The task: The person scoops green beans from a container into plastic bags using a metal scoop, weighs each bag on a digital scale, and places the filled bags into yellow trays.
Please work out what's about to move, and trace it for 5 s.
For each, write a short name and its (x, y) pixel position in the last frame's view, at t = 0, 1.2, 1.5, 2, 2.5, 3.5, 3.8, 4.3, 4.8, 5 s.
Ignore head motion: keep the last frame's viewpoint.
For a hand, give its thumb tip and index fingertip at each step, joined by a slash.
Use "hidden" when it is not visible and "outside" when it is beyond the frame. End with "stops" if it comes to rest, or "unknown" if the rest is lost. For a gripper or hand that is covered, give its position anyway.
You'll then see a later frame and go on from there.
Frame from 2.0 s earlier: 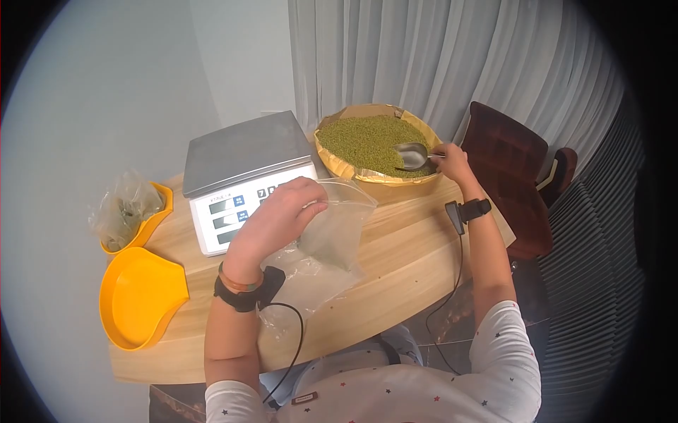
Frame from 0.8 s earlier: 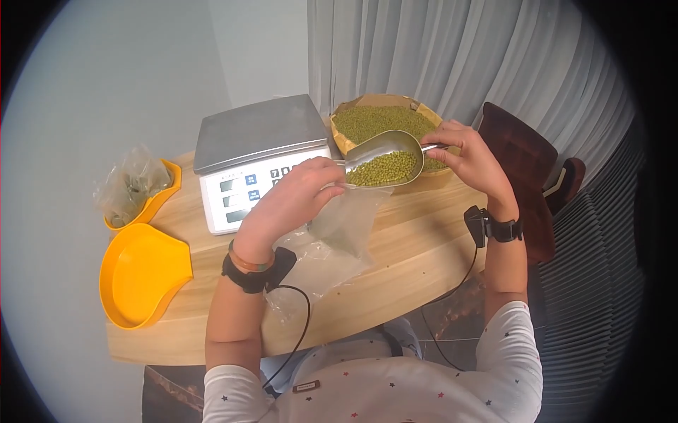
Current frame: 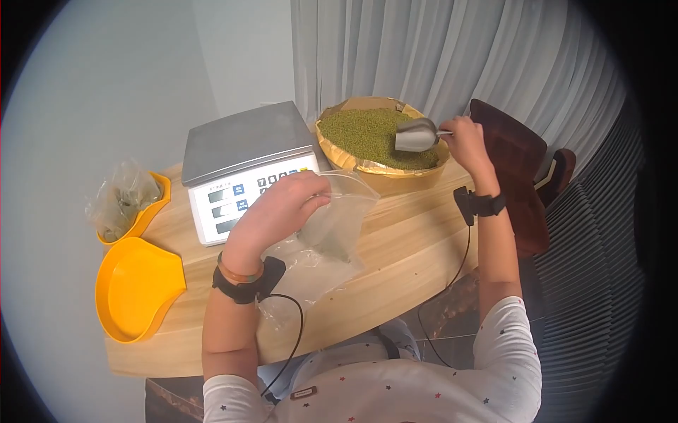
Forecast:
metal scoop: (417, 134) (408, 126) (393, 141) (369, 172) (412, 138) (402, 136) (396, 133) (367, 172) (406, 120) (402, 143)
right hand: (445, 136)/(441, 130) (432, 141)/(430, 138) (427, 145)/(423, 139) (414, 160)/(407, 150) (436, 137)/(433, 131) (426, 148)/(424, 143) (427, 143)/(424, 139) (408, 162)/(402, 151) (434, 128)/(430, 120) (426, 142)/(421, 136)

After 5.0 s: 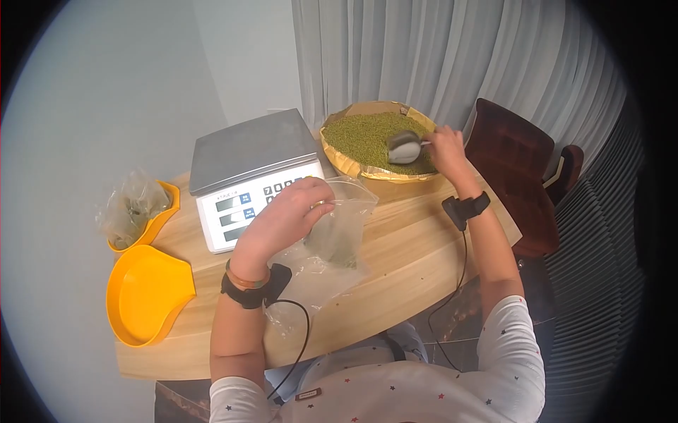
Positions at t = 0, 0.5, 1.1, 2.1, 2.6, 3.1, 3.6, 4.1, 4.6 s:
metal scoop: (406, 147) (400, 150) (395, 142) (381, 150) (428, 152) (426, 158) (424, 163) stops
clear plastic zip bag: (338, 224) (340, 224) (339, 224) (337, 224) (342, 182) (263, 128) (251, 129) (257, 135) (257, 135)
left hand: (330, 208)/(329, 198) (331, 210)/(330, 201) (326, 211)/(326, 200) (329, 212)/(326, 205) (309, 154)/(303, 155) (235, 87)/(231, 90) (219, 110)/(212, 96) (251, 245)/(231, 250) (270, 285)/(258, 284)
right hand: (430, 146)/(425, 140) (422, 155)/(420, 151) (425, 150)/(422, 146) (422, 146)/(415, 138) (444, 150)/(441, 149) (418, 179)/(411, 168) (362, 260)/(343, 243) (377, 239)/(361, 221) (368, 244)/(351, 225)

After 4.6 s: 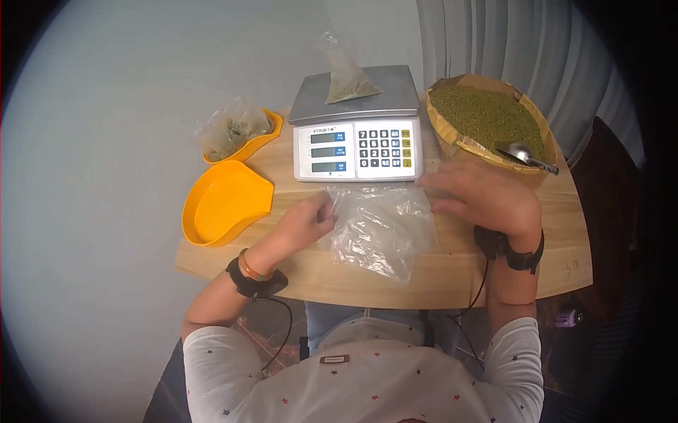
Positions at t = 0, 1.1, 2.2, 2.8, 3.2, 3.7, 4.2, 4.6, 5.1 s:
metal scoop: (521, 154) (521, 154) (521, 154) (521, 154) (521, 154) (521, 154) (519, 151) (526, 127) (500, 128)
clear plastic zip bag: (345, 74) (346, 74) (218, 134) (216, 132) hidden hidden hidden hidden hidden
clear plastic zip bag: (381, 227) (424, 205) (416, 207) (412, 191) (423, 175) (434, 148) (409, 148) (413, 166) (410, 177)
left hand: (336, 221)/(326, 217) (357, 70)/(341, 71) (217, 125)/(219, 131) (237, 131)/(227, 127) (375, 126)/(379, 108) (411, 150)/(407, 143) (381, 138)/(378, 132) (398, 150)/(395, 145) (397, 159)/(393, 155)
right hand: (436, 209)/(426, 184) (448, 180)/(448, 167) (440, 189)/(444, 177) (430, 173)/(432, 167) (436, 152)/(442, 150) (468, 145)/(462, 118) (533, 164)/(535, 156) (549, 140)/(547, 136) (513, 138)/(516, 137)

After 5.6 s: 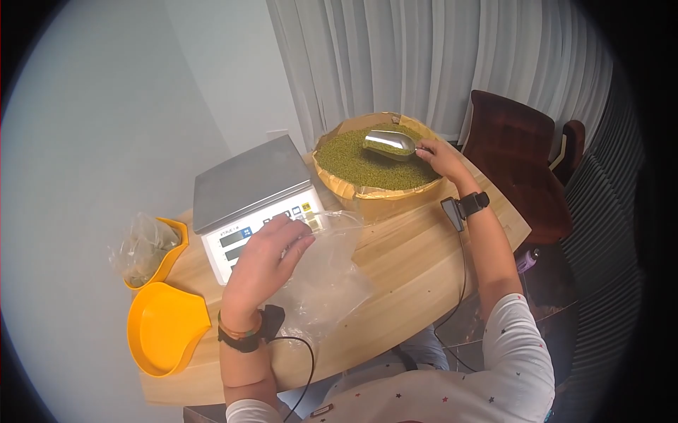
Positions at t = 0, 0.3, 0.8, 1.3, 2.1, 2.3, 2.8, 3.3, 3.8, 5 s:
metal scoop: (392, 144) (385, 149) (354, 196) (350, 186) (385, 165) (391, 157) (391, 150) (357, 176) (341, 189) (383, 153)
clear plastic zip bag: (326, 252) (319, 249) (315, 263) (311, 263) (317, 242) (315, 242) (315, 241) (315, 243) (313, 254) (318, 244)
right hand: (416, 152)/(418, 152) (414, 154)/(413, 152) (388, 181)/(382, 172) (390, 168)/(385, 160) (404, 164)/(402, 161) (412, 160)/(411, 156) (419, 157)/(417, 154) (396, 164)/(390, 156) (386, 170)/(375, 162) (408, 160)/(405, 157)

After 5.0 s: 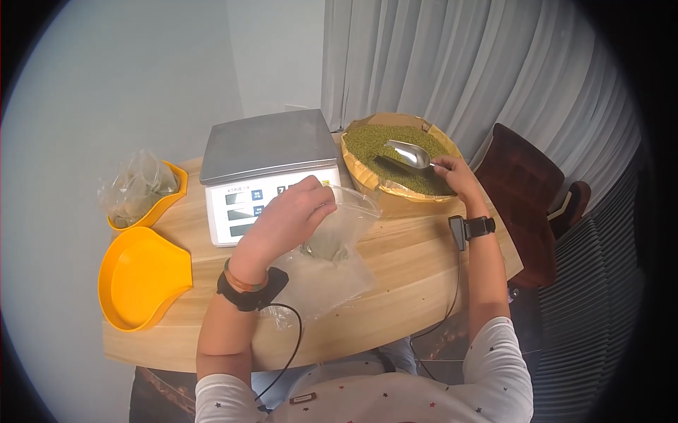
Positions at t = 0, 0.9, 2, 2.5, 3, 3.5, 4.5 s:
metal scoop: (410, 154) (381, 174) (408, 160) (400, 162) (410, 151) (387, 170) (409, 139)
right hand: (433, 169)/(430, 164) (425, 172)/(419, 162) (435, 163)/(431, 156) (422, 171)/(419, 166) (435, 165)/(432, 159) (426, 173)/(419, 165) (446, 148)/(440, 138)

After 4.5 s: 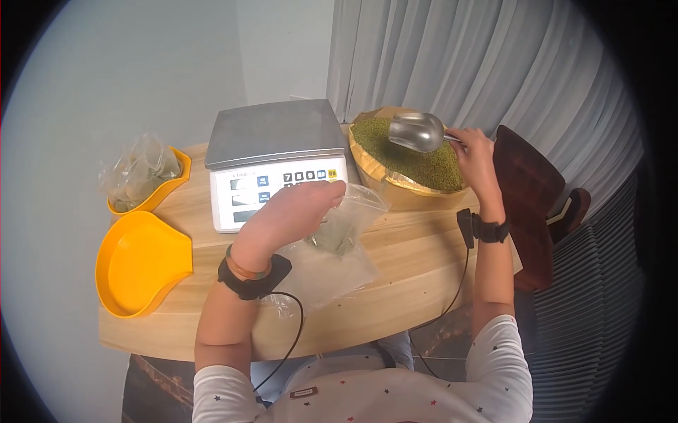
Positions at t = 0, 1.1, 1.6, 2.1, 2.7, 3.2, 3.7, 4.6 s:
metal scoop: (417, 132) (408, 142) (403, 162) (374, 187) (423, 142) (400, 163) (413, 142) (379, 183)
right hand: (454, 144)/(448, 134) (428, 162)/(426, 156) (437, 169)/(432, 159) (423, 182)/(411, 170) (454, 149)/(448, 140) (423, 170)/(419, 163) (435, 160)/(434, 154) (426, 178)/(414, 166)

